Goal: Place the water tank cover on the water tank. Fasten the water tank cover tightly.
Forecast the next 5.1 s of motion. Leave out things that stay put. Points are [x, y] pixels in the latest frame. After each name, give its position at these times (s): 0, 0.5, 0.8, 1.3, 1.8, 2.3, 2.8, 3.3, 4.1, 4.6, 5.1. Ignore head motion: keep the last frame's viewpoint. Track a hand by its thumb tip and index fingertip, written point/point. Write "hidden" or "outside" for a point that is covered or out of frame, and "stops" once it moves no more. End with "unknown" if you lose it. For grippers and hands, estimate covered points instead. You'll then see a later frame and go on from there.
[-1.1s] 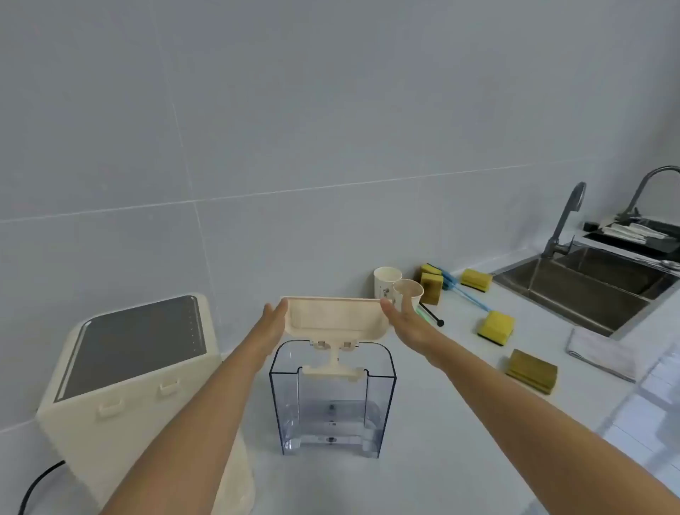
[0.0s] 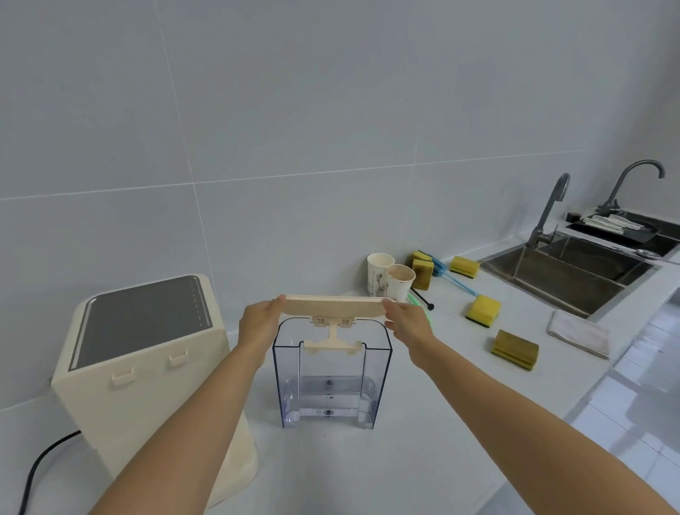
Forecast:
cream water tank cover: [334, 308] [332, 324] [332, 332] [332, 333] [330, 333] [328, 334] [332, 348] [327, 351] [334, 341] [325, 351] [324, 356]
clear plastic water tank: [331, 379] [331, 379] [331, 379] [331, 379] [330, 388] [331, 390] [336, 420] [324, 425] [327, 430] [324, 414] [328, 414]
left hand: [282, 295]/[281, 310] [277, 324]/[279, 325] [277, 340]/[280, 339] [275, 342]/[285, 338] [295, 342]/[267, 360] [306, 334]/[265, 350] [308, 321]/[316, 319] [341, 317]/[311, 303] [361, 372]/[312, 325] [326, 383]/[287, 321] [303, 385]/[288, 333]
right hand: [385, 301]/[386, 302] [388, 321]/[384, 323] [390, 337]/[381, 344] [385, 335]/[387, 346] [357, 304]/[370, 304] [357, 323]/[364, 335] [344, 356]/[365, 369] [353, 327]/[374, 350] [318, 318]/[306, 312] [329, 324]/[334, 317] [361, 335]/[363, 331]

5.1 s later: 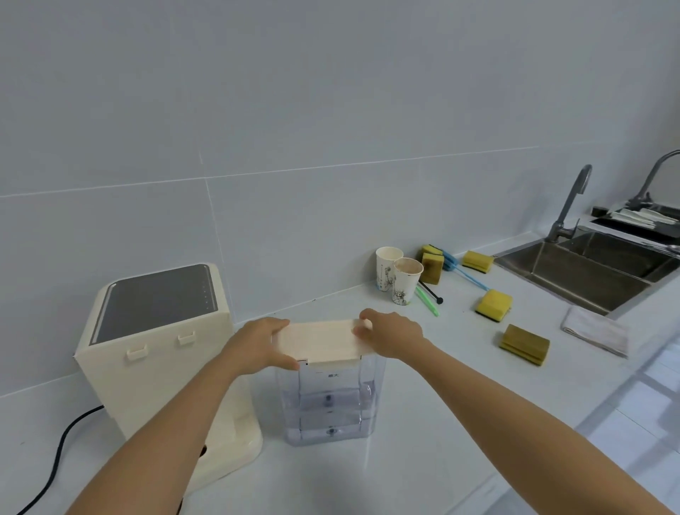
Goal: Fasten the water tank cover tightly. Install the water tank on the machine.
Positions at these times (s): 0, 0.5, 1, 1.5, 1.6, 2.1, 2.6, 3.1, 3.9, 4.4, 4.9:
cream water tank cover: [323, 341] [329, 340] [331, 340] [319, 330] [310, 321] [210, 325] [155, 331] [160, 334] [166, 339] [165, 346] [165, 346]
clear plastic water tank: [329, 398] [330, 399] [330, 398] [322, 391] [316, 383] [222, 401] [171, 408] [173, 410] [177, 413] [178, 417] [180, 420]
left hand: [301, 366]/[289, 319] [299, 394]/[275, 337] [304, 391]/[284, 350] [293, 390]/[273, 352] [284, 387]/[265, 349] [179, 409]/[161, 373] [118, 417]/[95, 375] [120, 419]/[107, 379] [125, 424]/[118, 382] [125, 431]/[119, 388] [128, 434]/[118, 388]
right hand: [358, 321]/[362, 319] [353, 346]/[392, 307] [356, 389]/[363, 336] [350, 377]/[350, 328] [344, 369]/[342, 320] [258, 373]/[257, 321] [205, 377]/[209, 326] [206, 383]/[209, 336] [212, 387]/[216, 339] [210, 394]/[217, 341] [210, 394]/[221, 343]

